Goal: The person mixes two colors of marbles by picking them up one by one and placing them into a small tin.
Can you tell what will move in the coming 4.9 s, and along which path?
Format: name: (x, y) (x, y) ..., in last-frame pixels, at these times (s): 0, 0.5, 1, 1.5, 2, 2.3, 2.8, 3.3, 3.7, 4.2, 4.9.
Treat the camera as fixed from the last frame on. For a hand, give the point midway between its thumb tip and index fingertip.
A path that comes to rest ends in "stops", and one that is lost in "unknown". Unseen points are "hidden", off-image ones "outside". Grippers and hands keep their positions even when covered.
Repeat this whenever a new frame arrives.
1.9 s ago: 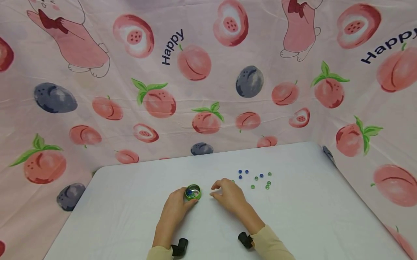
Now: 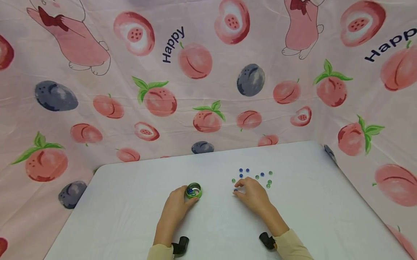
blue glass marble: (235, 191) (235, 191) (235, 190) (236, 190) (235, 189) (233, 189) (231, 190) (225, 188) (219, 186) (210, 185) (201, 185)
right hand: (227, 190) (228, 192) (227, 192) (228, 191) (227, 191) (225, 191) (223, 191) (217, 189) (210, 187) (202, 186) (193, 186)

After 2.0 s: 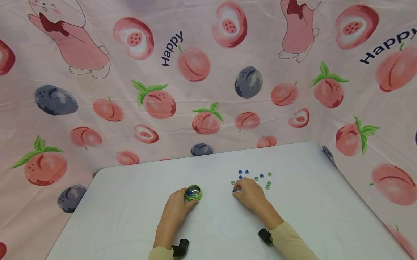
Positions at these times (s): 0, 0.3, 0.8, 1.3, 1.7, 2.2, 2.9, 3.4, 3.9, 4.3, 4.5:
blue glass marble: (235, 191) (233, 191) (230, 191) (225, 190) (218, 188) (210, 186) (200, 187) (199, 188) (198, 188) hidden hidden
right hand: (226, 192) (225, 192) (222, 193) (217, 190) (210, 189) (202, 188) (193, 188) stops

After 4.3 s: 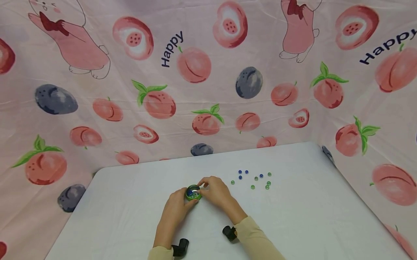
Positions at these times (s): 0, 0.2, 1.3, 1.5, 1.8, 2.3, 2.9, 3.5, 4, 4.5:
right hand: (191, 188) (192, 188) (205, 188) (211, 188) (218, 188) (230, 186) (242, 184) (245, 188) stops

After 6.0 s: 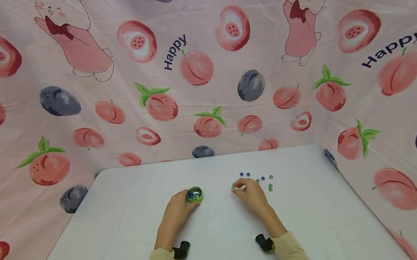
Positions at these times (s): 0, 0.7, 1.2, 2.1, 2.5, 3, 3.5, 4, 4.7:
green glass marble: (233, 188) (215, 188) (206, 188) (198, 192) hidden hidden hidden hidden hidden
right hand: (225, 189) (207, 188) (199, 187) (192, 191) (192, 192) (196, 192) (202, 190) (210, 190) (226, 190)

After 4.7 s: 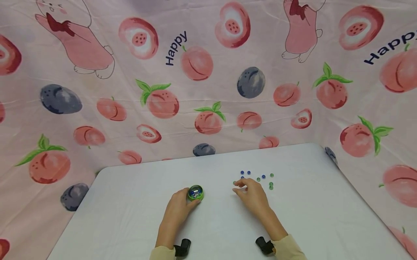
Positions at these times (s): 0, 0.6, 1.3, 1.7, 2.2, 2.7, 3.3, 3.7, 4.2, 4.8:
green glass marble: (271, 188) (271, 188) (271, 188) (271, 188) (271, 188) (273, 189) (273, 187) (272, 187) (268, 186) (259, 183)
right hand: (226, 187) (240, 188) (256, 189) (262, 188) (266, 189) (265, 190) (266, 189) (266, 188) (260, 186) (251, 184)

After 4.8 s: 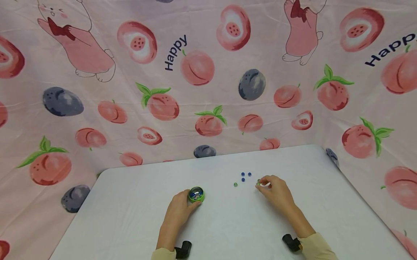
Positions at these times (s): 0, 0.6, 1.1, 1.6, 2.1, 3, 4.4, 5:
green glass marble: (258, 185) (246, 184) (235, 182) (222, 183) (209, 187) (201, 190) hidden hidden
right hand: (250, 185) (238, 185) (228, 184) (215, 183) (201, 186) (194, 190) (219, 188) (228, 186)

